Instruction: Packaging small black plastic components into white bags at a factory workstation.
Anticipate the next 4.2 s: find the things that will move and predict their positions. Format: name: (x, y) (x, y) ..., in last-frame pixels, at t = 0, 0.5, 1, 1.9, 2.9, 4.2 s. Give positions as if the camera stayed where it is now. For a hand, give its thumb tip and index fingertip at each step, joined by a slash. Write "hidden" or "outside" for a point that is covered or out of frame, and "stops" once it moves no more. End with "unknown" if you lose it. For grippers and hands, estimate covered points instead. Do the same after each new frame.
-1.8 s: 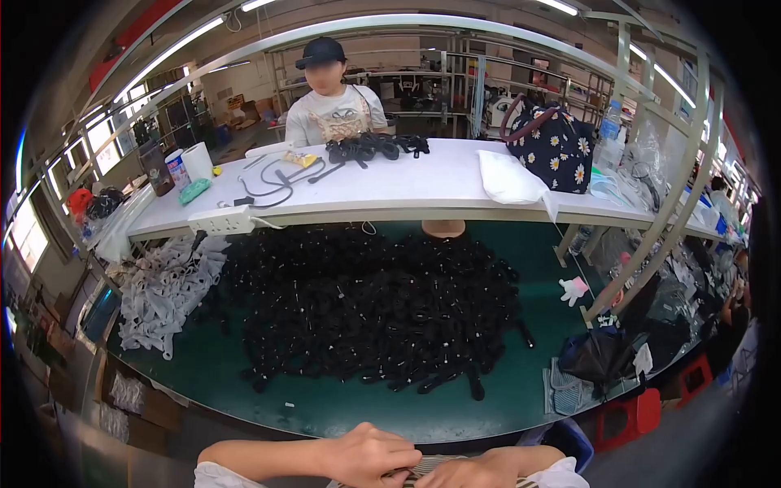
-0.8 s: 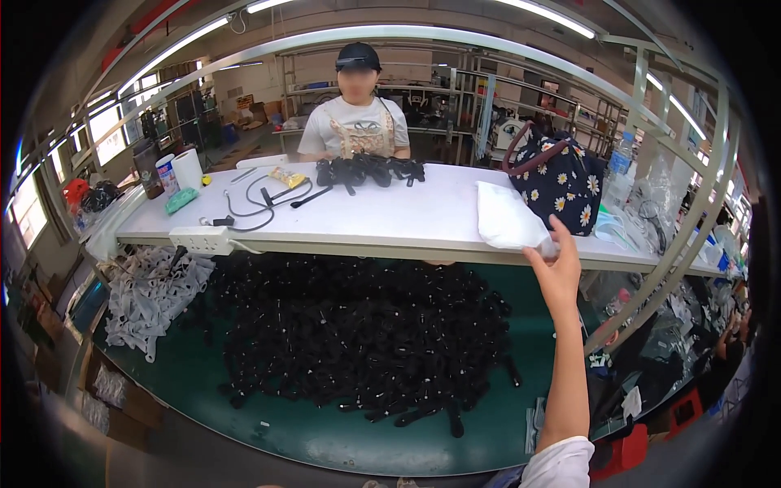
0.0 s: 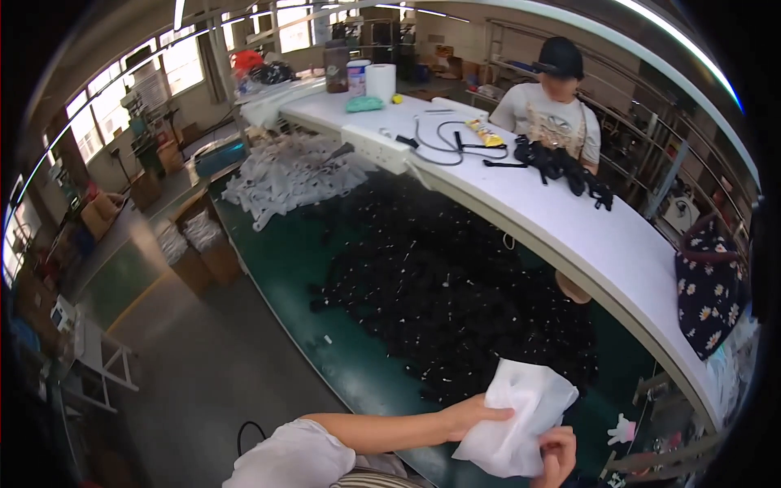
white translucent plastic pouch: (519, 417) (361, 369) (283, 305) (275, 274) (288, 256) (288, 256)
left hand: (513, 412)/(525, 401) (358, 376)/(368, 369) (278, 311)/(288, 308) (274, 278)/(289, 277) (278, 309)/(305, 287) (236, 304)/(241, 304)
right hand: (529, 453)/(532, 446) (392, 391)/(396, 382) (320, 329)/(320, 325) (322, 229)/(333, 217) (295, 338)/(305, 322) (268, 356)/(276, 359)

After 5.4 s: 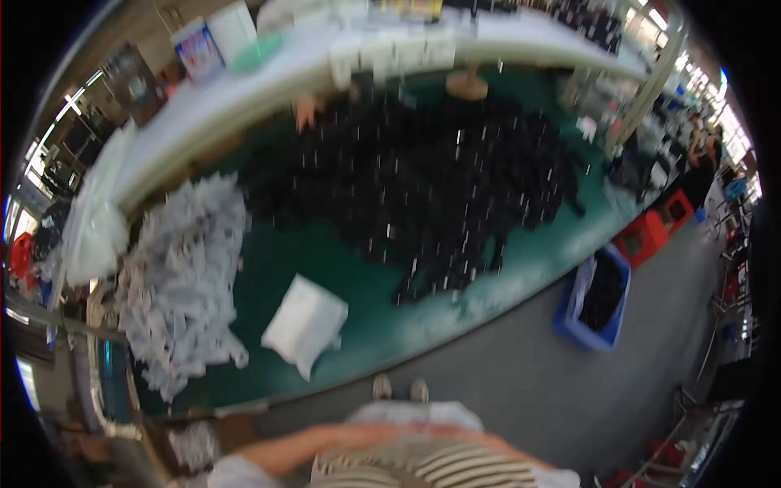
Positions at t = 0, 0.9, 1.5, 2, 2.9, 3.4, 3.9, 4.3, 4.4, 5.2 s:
blue plastic stool with white cushion: hidden hidden hidden hidden hidden hidden (486, 357) (474, 400) (477, 396) (477, 346)
left hand: (388, 429)/(394, 422) (398, 422)/(400, 414) (370, 381)/(372, 351) (367, 383)/(370, 354) (349, 374)/(352, 347) (360, 380)/(367, 352) (357, 371)/(365, 346) (355, 370)/(364, 344) (356, 369)/(365, 343) (368, 375)/(369, 346)
right hand: (430, 429)/(419, 421) (447, 364)/(442, 363) (421, 285)/(414, 281) (435, 292)/(429, 287) (469, 352)/(466, 346) (472, 254)/(466, 247) (505, 395)/(498, 387) (501, 429)/(499, 436) (500, 423)/(499, 431) (435, 400)/(434, 396)

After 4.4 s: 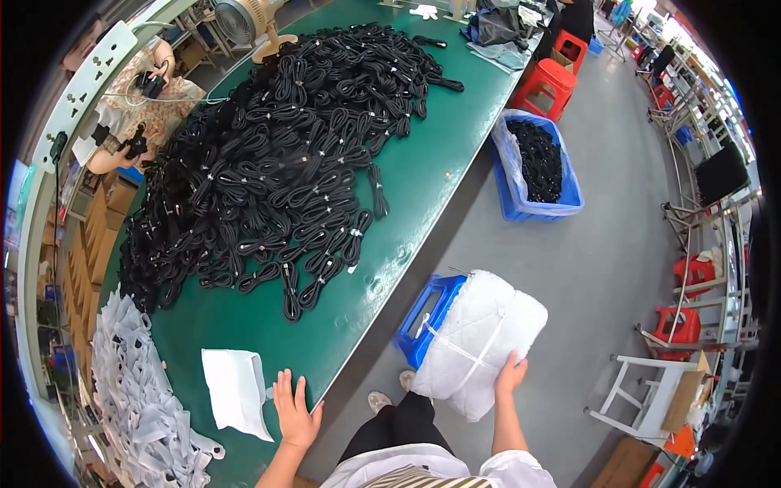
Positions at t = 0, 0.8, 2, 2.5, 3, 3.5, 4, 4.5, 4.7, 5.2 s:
blue plastic stool with white cushion: (471, 340) (436, 294) hidden hidden hidden hidden hidden hidden hidden hidden
left hand: (317, 404)/(301, 378) (331, 403)/(311, 376) (346, 398)/(325, 371) unknown
right hand: (512, 353)/(517, 359) (431, 372)/(428, 367) (415, 371)/(414, 362) (400, 316)/(400, 307) (444, 317)/(445, 308) (447, 276)/(448, 268) (449, 271)/(451, 264) (449, 283)/(452, 277) (453, 282)/(457, 276) (491, 229)/(489, 229)

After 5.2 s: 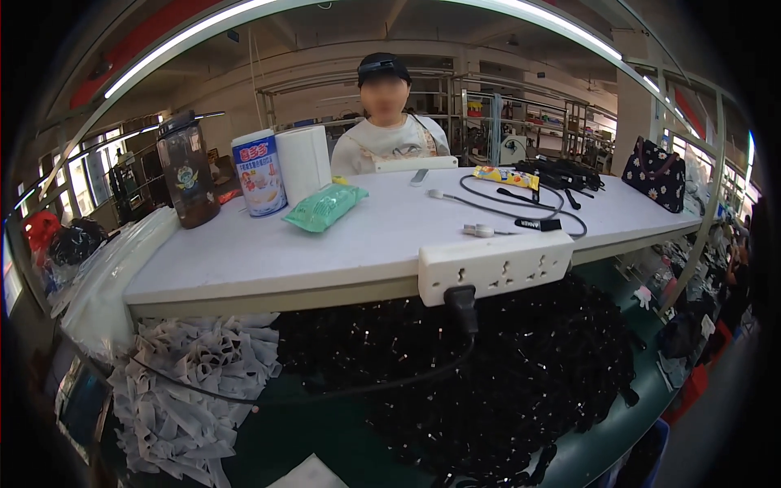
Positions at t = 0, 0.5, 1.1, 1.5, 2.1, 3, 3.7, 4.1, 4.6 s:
white translucent plastic pouch: (310, 475) (310, 475) (310, 475) (310, 475) (325, 481) outside outside stops
left hand: outside outside outside outside (312, 485)/(295, 460) outside/(340, 485) outside unknown

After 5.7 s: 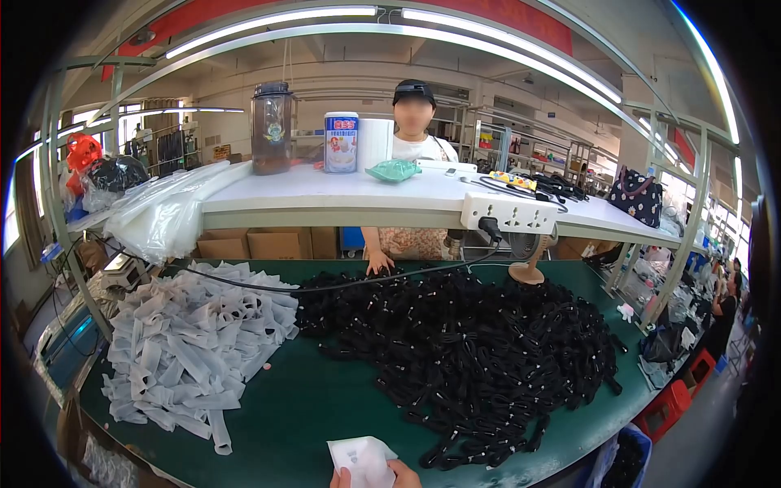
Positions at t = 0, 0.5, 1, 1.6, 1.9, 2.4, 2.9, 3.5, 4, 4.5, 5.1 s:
white translucent plastic pouch: (364, 462) (363, 464) (365, 466) (359, 462) (369, 466) (350, 457) (367, 460) (600, 329) (547, 151) (501, 175) (501, 175)
stack of narrow white bags: hidden hidden (371, 470) (437, 459) (468, 446) (389, 457) (323, 466) (336, 469) (339, 471) (354, 468) (357, 473)
left hand: (343, 468)/(354, 465) (342, 471)/(352, 466) (343, 469)/(353, 465) (327, 454)/(330, 451) (338, 453)/(323, 438) (365, 462)/(379, 449) (297, 453)/(311, 435) (311, 454)/(319, 440) (328, 467)/(340, 457) (336, 468)/(350, 455) (328, 467)/(330, 455)
right hand: (390, 473)/(380, 465) (375, 475)/(371, 463) (383, 477)/(377, 466) (442, 462)/(439, 447) (474, 445)/(473, 432) (395, 459)/(389, 442) outside/(385, 473) (610, 373)/(610, 365) (577, 174)/(575, 157) (413, 455)/(413, 429) (381, 478)/(383, 470)

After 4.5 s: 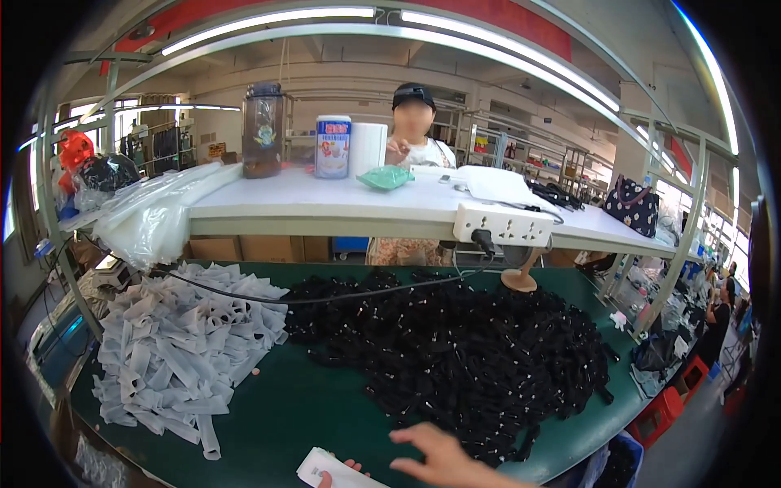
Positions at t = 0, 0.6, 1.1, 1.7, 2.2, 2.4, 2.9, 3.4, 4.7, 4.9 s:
stack of narrow white bags: (339, 475) (342, 480) (326, 483) stops
bunch of coiled black cables: (317, 309) (317, 309) (317, 309) (317, 309) (317, 309) (308, 306) (317, 309) (345, 337) (347, 385) (346, 394)
left hand: (321, 475)/(334, 461) (313, 473)/(314, 462) (302, 482)/(291, 471) outside/(334, 463) outside/(342, 465) outside/(350, 471) outside/(354, 482) outside/(348, 470) outside/(340, 461) outside/(338, 463)
right hand: (397, 463)/(396, 438) (366, 484)/(368, 476) (342, 482)/(343, 474) (340, 477)/(342, 470) (310, 367)/(312, 358) (297, 313)/(298, 302) (291, 299)/(297, 296) (325, 331)/(329, 330) (347, 405)/(340, 397) (343, 406)/(341, 399)

